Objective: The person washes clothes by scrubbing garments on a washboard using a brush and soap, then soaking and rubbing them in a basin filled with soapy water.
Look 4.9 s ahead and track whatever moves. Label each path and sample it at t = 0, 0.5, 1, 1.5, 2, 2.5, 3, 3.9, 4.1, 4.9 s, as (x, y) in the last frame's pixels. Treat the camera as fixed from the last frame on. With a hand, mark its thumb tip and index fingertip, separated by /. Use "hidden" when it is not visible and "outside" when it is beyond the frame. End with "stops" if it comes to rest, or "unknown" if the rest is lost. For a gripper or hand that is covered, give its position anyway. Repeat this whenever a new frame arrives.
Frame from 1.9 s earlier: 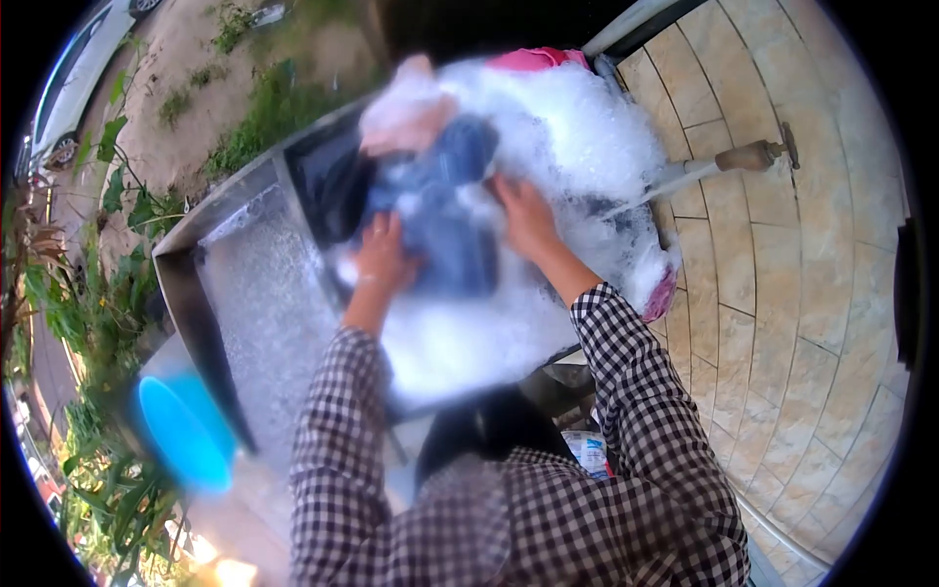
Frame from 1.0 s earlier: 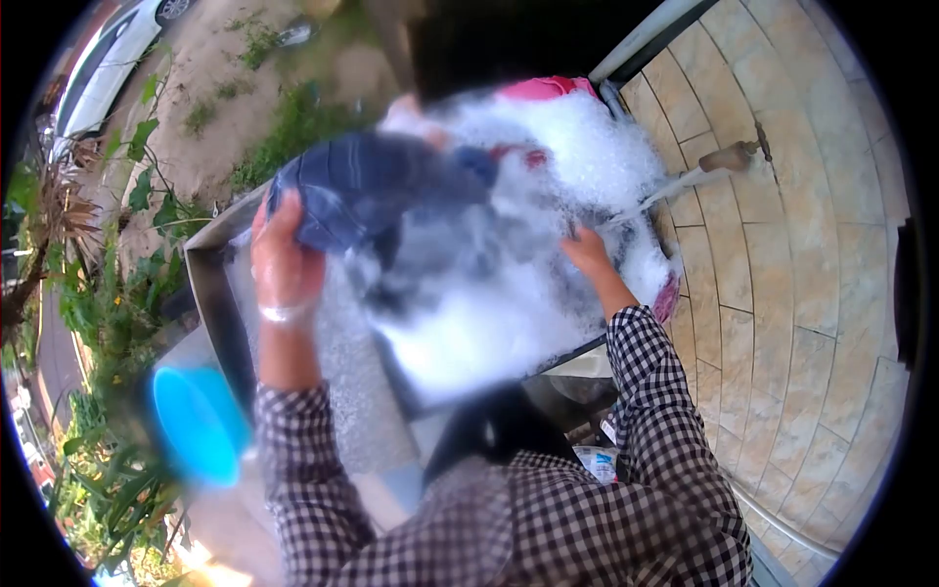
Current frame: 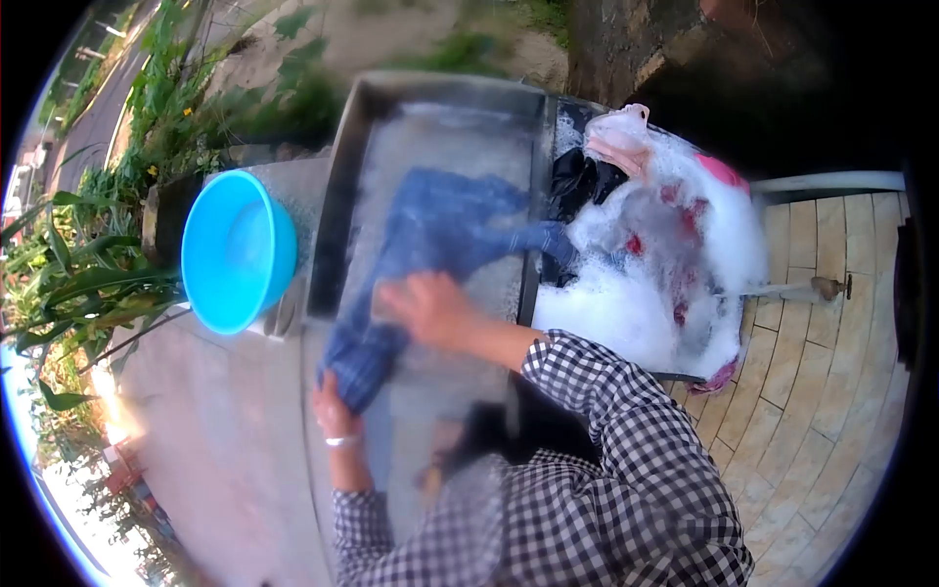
blue plaid garment: (418, 249) (390, 285) (403, 271) (407, 252) (424, 245) (396, 248) (382, 269) (377, 256) (368, 271) (374, 254)
scrub brush: (384, 301) (427, 208) (456, 186) (628, 243) (693, 299) (661, 244) (397, 224) (407, 182) (378, 227) (409, 169)
left hand: (330, 367)/(335, 358) (320, 390)/(330, 383) (317, 379)/(323, 376) (519, 266)/(525, 238) (537, 223)/(542, 215) (387, 329)/(383, 336) (363, 341)/(359, 338) stops
right hand: (420, 295)/(405, 260) (432, 242)/(428, 212) (458, 204)/(460, 176) (620, 235)/(636, 220) (683, 296)/(690, 299) (658, 242)/(663, 233) (415, 255)/(404, 224) (408, 212)/(398, 185) (394, 226)/(383, 198) (413, 196)/(404, 168)

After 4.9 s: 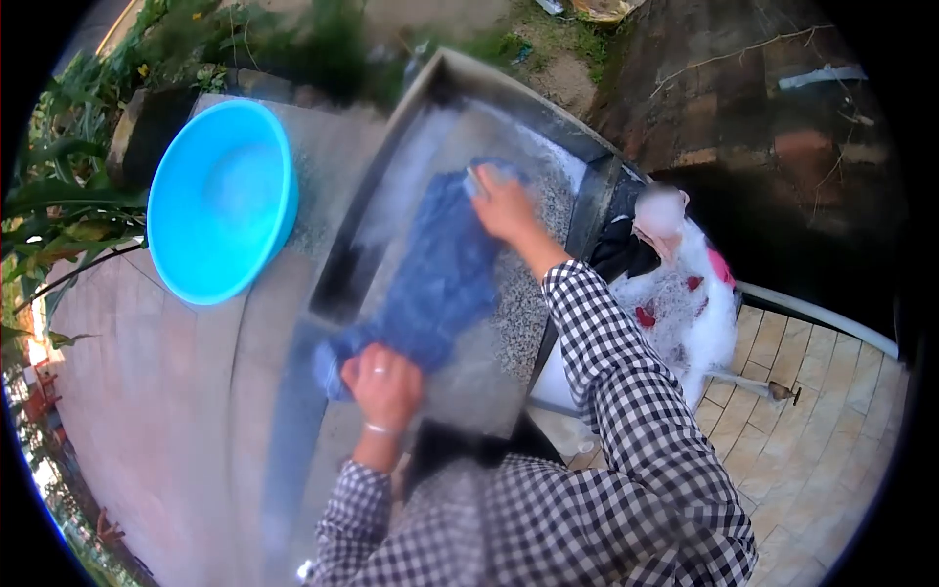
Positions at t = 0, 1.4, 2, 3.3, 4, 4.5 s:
blue plaid garment: (437, 276) (440, 281) (463, 262) (420, 317) (405, 301) (405, 299)
scrub brush: (477, 182) (450, 186) (542, 213) (558, 240) hidden hidden
left hand: (407, 362)/(402, 363) (405, 362)/(401, 366) (408, 360)/(403, 362) (428, 374)/(407, 355) (440, 343)/(421, 330) (442, 345)/(424, 328)
right hand: (473, 213)/(472, 178) (458, 210)/(457, 180) (553, 240)/(572, 203) (560, 268)/(567, 233) (433, 260)/(427, 223) unknown

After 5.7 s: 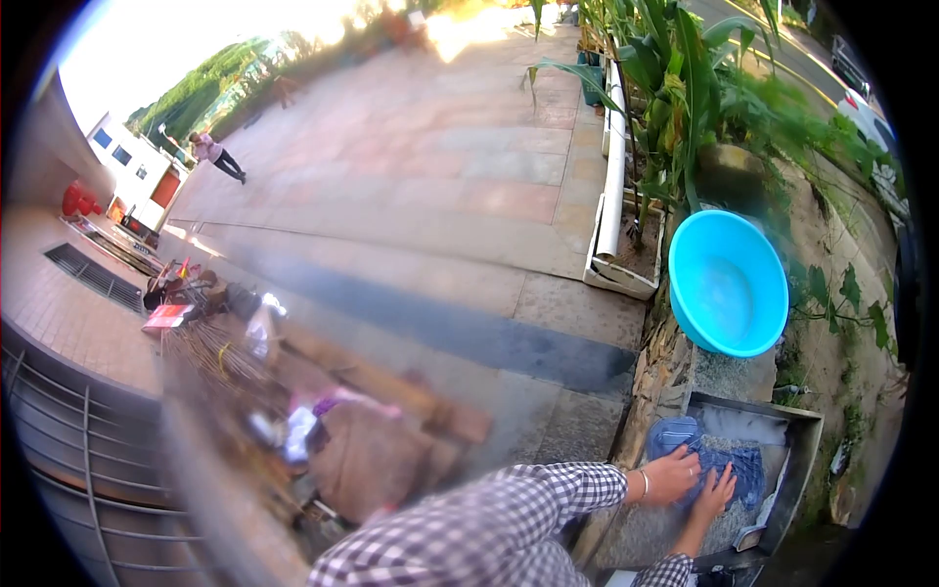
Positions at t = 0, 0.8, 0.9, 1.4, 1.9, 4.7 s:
blue plaid garment: (712, 462) (718, 516) (721, 520) (733, 537) (730, 486) (680, 506)
right hand: (713, 473)/(729, 465) (822, 472)/(829, 468) unknown

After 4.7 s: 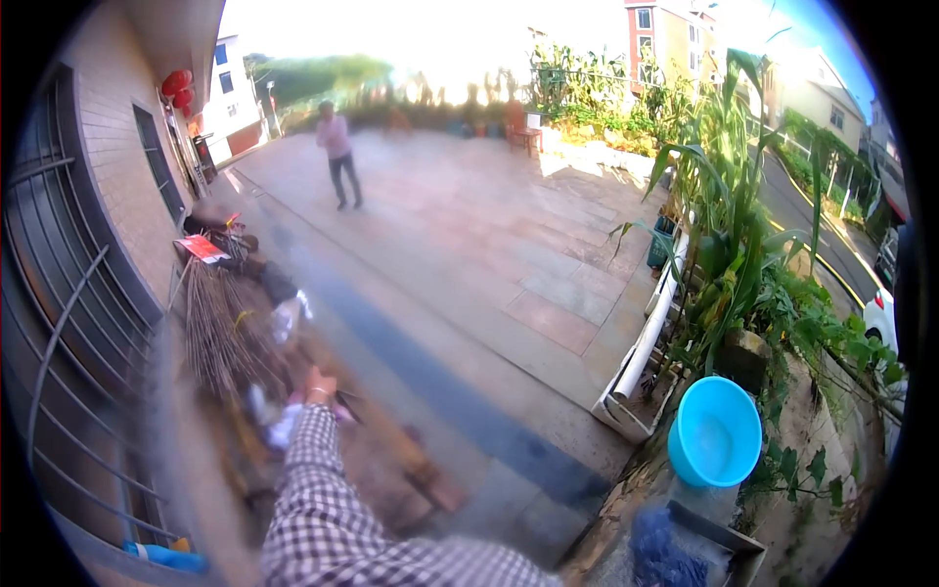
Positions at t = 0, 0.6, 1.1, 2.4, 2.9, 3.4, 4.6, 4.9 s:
blue plaid garment: (663, 555) (666, 557) (703, 535) outside outside hidden hidden hidden

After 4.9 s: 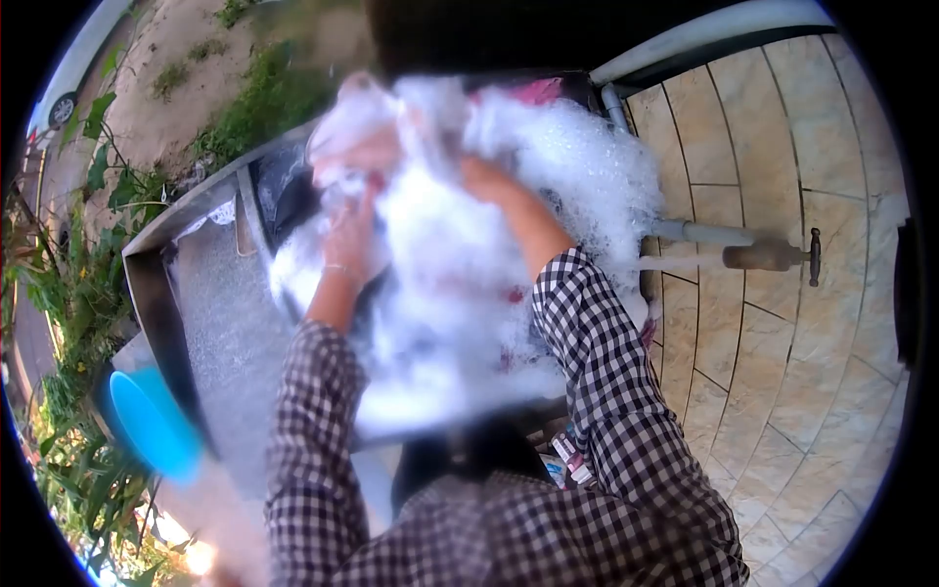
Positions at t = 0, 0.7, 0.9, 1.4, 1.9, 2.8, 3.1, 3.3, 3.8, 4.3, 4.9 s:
black garment: (293, 203) (293, 203) (293, 203) (293, 203) (293, 203) (410, 256) (419, 272) (494, 235) (489, 215) (461, 228) (413, 270)
dark red garment: (506, 308) (490, 254) (484, 235) (427, 246) (511, 226) (567, 204) stops
bright pink garment: (525, 94) (520, 104) (519, 108) (514, 118) stops
left hand: (371, 240)/(367, 197) (411, 268)/(417, 249) (354, 236)/(352, 210) (395, 299)/(389, 268) (396, 291)/(392, 286) (425, 401)/(408, 370) (415, 389)/(411, 377) (404, 368)/(401, 354) (379, 303)/(368, 281) (419, 309)/(416, 288) (369, 289)/(354, 288)
right hand: (451, 176)/(455, 162) (490, 222)/(488, 215) (541, 225)/(539, 215) (448, 252)/(456, 245) (493, 190)/(498, 185) (467, 272)/(467, 248) (522, 229)/(525, 224) (565, 216)/(565, 205) (446, 284)/(454, 241) (456, 268)/(461, 240) (463, 262)/(459, 220)

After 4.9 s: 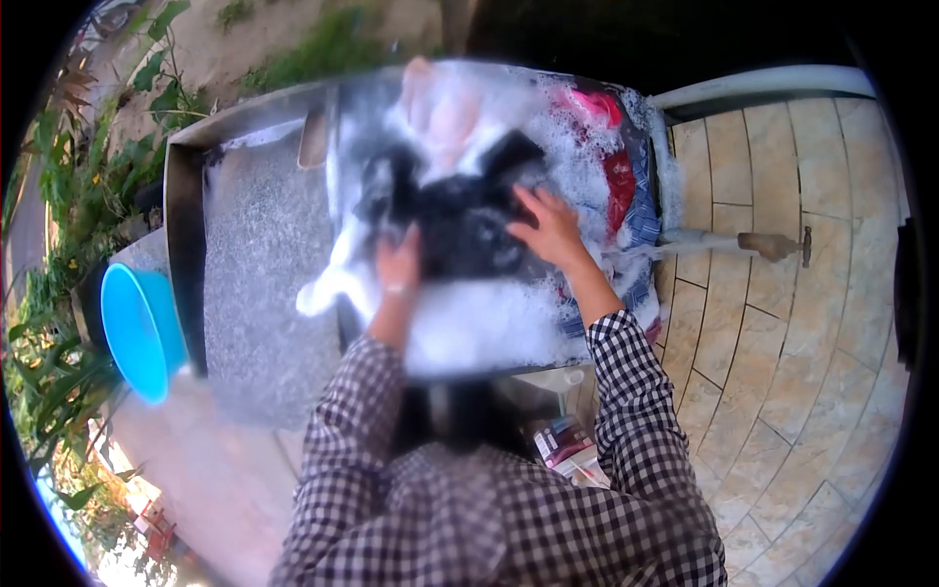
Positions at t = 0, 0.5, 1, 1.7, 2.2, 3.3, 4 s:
black garment: (462, 225) (481, 226) (465, 198) (373, 230) (359, 237) (365, 246) (155, 285)
left hand: (415, 233)/(398, 231) (417, 273)/(413, 266) (320, 146)/(328, 130) (273, 271)/(295, 256) (328, 310)/(301, 291) (303, 275)/(308, 272) unknown
right hand: (515, 223)/(520, 185) (548, 218)/(542, 201) (644, 201)/(636, 176) (353, 368)/(333, 343) (335, 401)/(326, 379) (330, 415)/(323, 390) (319, 306)/(340, 241)

